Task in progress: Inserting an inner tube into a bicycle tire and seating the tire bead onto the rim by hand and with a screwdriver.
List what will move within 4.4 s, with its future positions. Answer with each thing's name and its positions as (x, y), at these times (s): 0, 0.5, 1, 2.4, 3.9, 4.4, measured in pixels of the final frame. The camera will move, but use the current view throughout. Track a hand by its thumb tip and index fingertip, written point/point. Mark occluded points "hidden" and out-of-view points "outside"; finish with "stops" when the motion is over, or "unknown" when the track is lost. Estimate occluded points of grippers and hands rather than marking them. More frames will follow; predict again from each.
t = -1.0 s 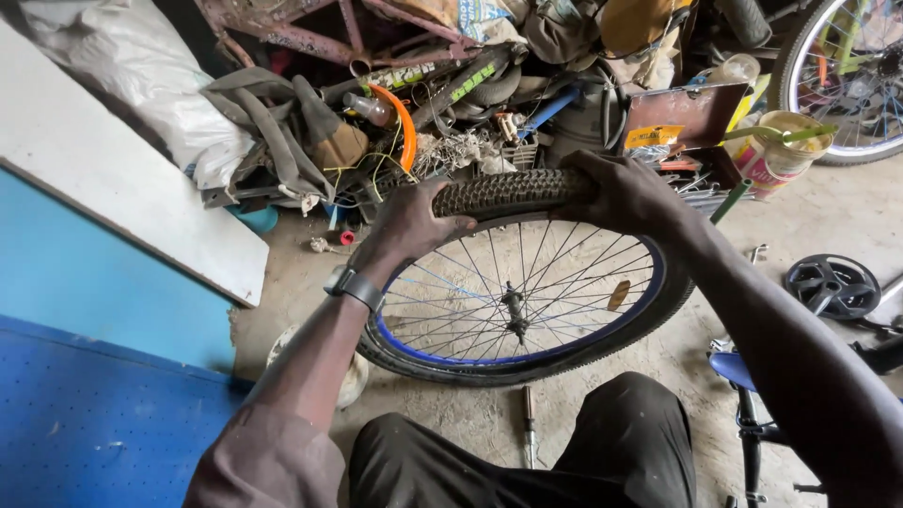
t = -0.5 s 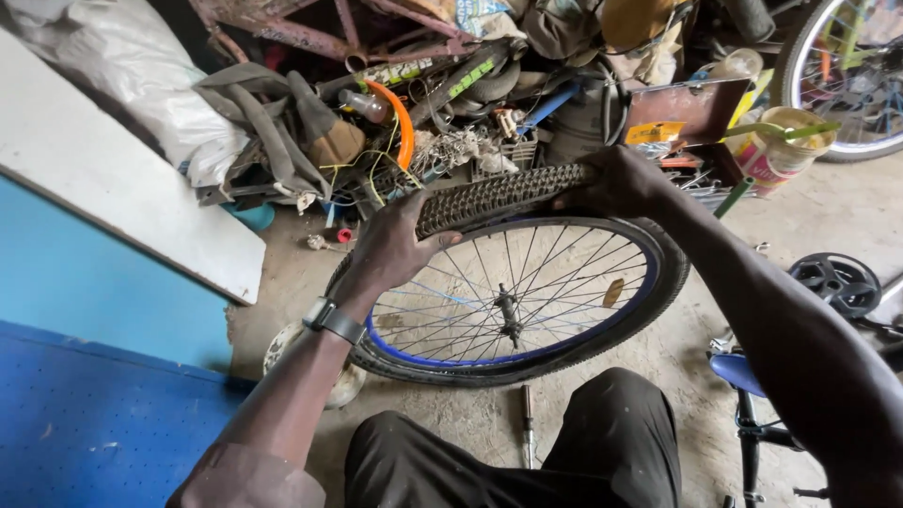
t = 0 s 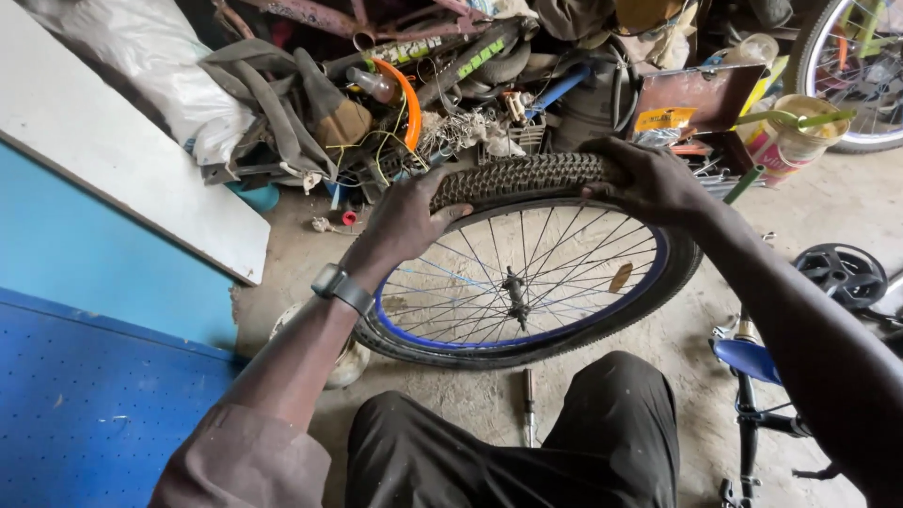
bicycle wheel with blue rim and knobby black tire: (519, 268) (521, 276) (527, 284) (521, 268) (535, 274) (550, 279)
left hand: (474, 217)/(458, 183) (481, 242)/(457, 200) (463, 254)/(442, 213) (449, 216)/(437, 195) (503, 211)/(501, 165) (559, 221)/(551, 173)
right hand: (577, 194)/(579, 151) (539, 208)/(541, 173) (612, 241)/(634, 179) (461, 225)/(454, 224) (509, 221)/(503, 226) (545, 237)/(540, 240)

